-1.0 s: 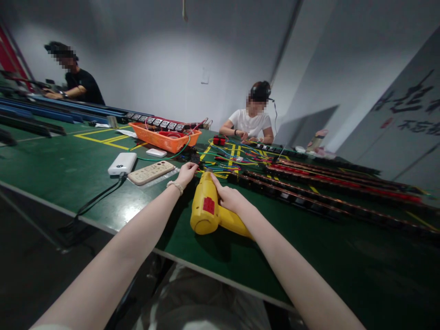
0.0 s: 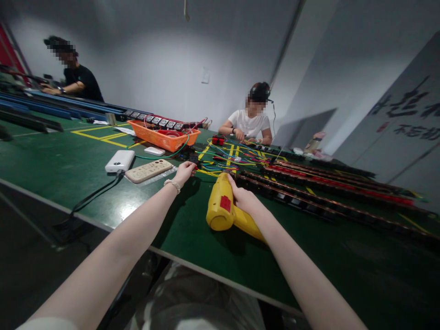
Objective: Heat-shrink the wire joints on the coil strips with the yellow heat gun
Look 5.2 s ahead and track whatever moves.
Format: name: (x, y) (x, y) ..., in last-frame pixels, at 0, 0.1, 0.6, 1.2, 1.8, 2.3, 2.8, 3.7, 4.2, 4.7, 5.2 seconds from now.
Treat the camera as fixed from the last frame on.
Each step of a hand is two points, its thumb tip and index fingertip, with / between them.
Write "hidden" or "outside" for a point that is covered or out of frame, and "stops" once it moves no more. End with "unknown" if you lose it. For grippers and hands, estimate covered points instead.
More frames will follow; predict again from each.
yellow heat gun: (223, 205) (219, 205) (197, 205) (197, 206) (229, 205) (219, 205) (193, 205) (219, 206) (243, 217) (248, 221) (247, 223)
coil strip's colored lead wires: (211, 171) (210, 171) (212, 171) (213, 170) (214, 170) (210, 171) (213, 171) (211, 171) (215, 172) (225, 177) (223, 179)
left hand: (197, 165)/(197, 167) (195, 164)/(197, 166) (188, 156)/(196, 167) (196, 166)/(197, 166) (197, 165)/(197, 166) (195, 166)/(197, 166) (195, 166)/(196, 166) (195, 167)/(195, 168) (203, 175)/(203, 177) (224, 189)/(220, 192) (214, 179)/(214, 180)
right hand: (234, 199)/(230, 174) (231, 199)/(226, 173) (210, 198)/(204, 170) (212, 198)/(206, 171) (242, 200)/(239, 175) (231, 199)/(227, 173) (207, 197)/(202, 170) (232, 201)/(229, 179) (254, 210)/(251, 186) (259, 211)/(254, 187) (257, 212)/(252, 188)

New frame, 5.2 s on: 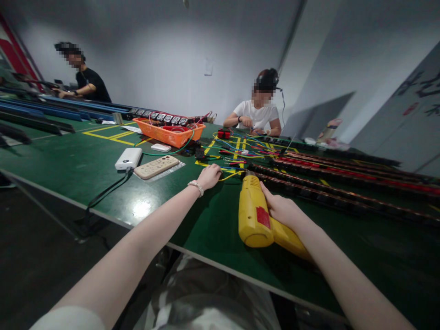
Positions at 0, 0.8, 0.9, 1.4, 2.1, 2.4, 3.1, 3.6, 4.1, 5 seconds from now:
yellow heat gun: (257, 216) (243, 210) (242, 209) (241, 208) (216, 203) (215, 204) (237, 206) (229, 204) (220, 199) (234, 200)
coil strip's colored lead wires: (230, 173) (225, 172) (224, 172) (222, 172) (226, 172) (230, 172) (222, 172) (218, 171) (230, 170) (221, 171)
left hand: (221, 173)/(221, 174) (218, 171)/(215, 168) (218, 169)/(214, 171) (213, 164)/(215, 164) (211, 163)/(215, 164) (210, 163)/(214, 164) (215, 166)/(216, 165) (212, 164)/(215, 164) stops
right hand: (267, 206)/(261, 181) (256, 198)/(247, 174) (253, 197)/(246, 173) (252, 197)/(246, 183) (226, 191)/(224, 192) (227, 192)/(221, 171) (247, 197)/(242, 171) (240, 193)/(236, 184) (231, 191)/(226, 169) (247, 193)/(243, 166)

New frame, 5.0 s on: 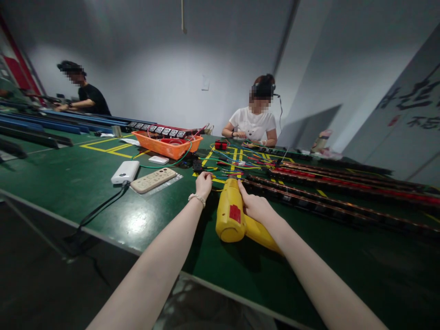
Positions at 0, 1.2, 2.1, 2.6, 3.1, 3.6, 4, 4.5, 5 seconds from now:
yellow heat gun: (232, 214) (218, 213) (238, 214) (235, 214) (218, 212) (224, 213) (238, 216) (224, 214) (216, 211)
coil strip's colored lead wires: (219, 182) (231, 181) (222, 183) (221, 182) (231, 180) (215, 180) (221, 183) (216, 180) (231, 181)
right hand: (245, 206)/(240, 179) (231, 205)/(225, 177) (251, 207)/(246, 180) (247, 207)/(243, 180) (230, 204)/(223, 178) (237, 207)/(232, 180) (250, 209)/(247, 181) (236, 207)/(231, 180) (231, 205)/(224, 178)

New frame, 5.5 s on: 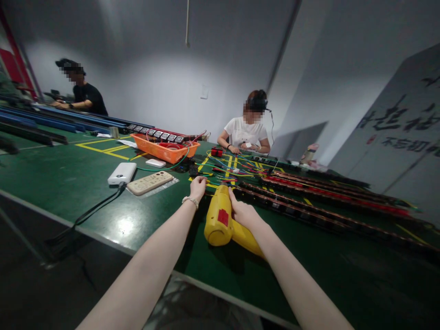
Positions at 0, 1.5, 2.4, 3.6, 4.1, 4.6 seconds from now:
yellow heat gun: (221, 218) (206, 213) (232, 219) (210, 216) (217, 218) (233, 222)
coil strip's colored lead wires: (213, 185) (221, 187) (215, 189) (223, 188) (211, 187) (217, 189)
right hand: (234, 213)/(231, 187) (218, 208)/(214, 183) (242, 215)/(241, 188) (221, 211)/(218, 186) (228, 214)/(225, 188) (243, 216)/(241, 190)

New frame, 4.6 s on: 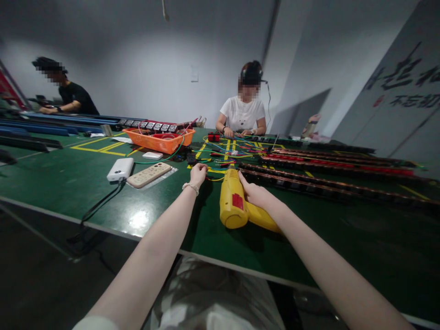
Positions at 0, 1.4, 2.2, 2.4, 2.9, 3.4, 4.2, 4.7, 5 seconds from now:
yellow heat gun: (235, 202) (214, 199) (233, 202) (238, 204) (231, 203) (213, 202) (227, 203) (237, 206) (237, 205)
right hand: (244, 195)/(240, 170) (226, 194)/(220, 171) (242, 196)/(238, 172) (245, 197)/(242, 172) (240, 196)/(234, 172) (225, 194)/(218, 171) (237, 196)/(232, 172) (248, 197)/(242, 173) (246, 197)/(241, 172)

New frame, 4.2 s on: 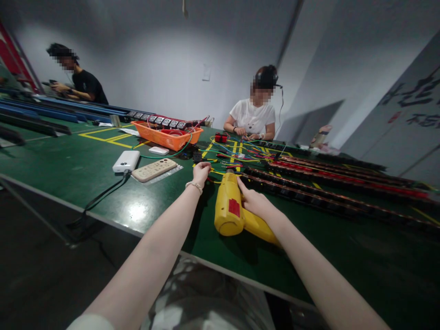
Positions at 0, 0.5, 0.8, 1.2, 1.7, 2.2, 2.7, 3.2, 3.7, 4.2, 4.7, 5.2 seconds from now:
yellow heat gun: (231, 207) (241, 211) (241, 211) (241, 211) (227, 211) (216, 207) (230, 209) (236, 211) (226, 209) (216, 206) (227, 208) (249, 218)
coil strip's colored lead wires: (217, 173) (221, 174) (222, 174) (221, 174) (216, 172) (226, 173) (218, 174) (220, 175) (218, 173) (227, 172) (220, 172) (226, 175)
right hand: (242, 201)/(239, 176) (253, 203)/(249, 177) (252, 203)/(248, 177) (252, 204)/(248, 178) (238, 202)/(233, 176) (228, 199)/(222, 173) (242, 203)/(237, 177) (245, 203)/(244, 177) (235, 202)/(232, 176) (228, 199)/(223, 174) (239, 202)/(234, 176) (261, 210)/(255, 183)

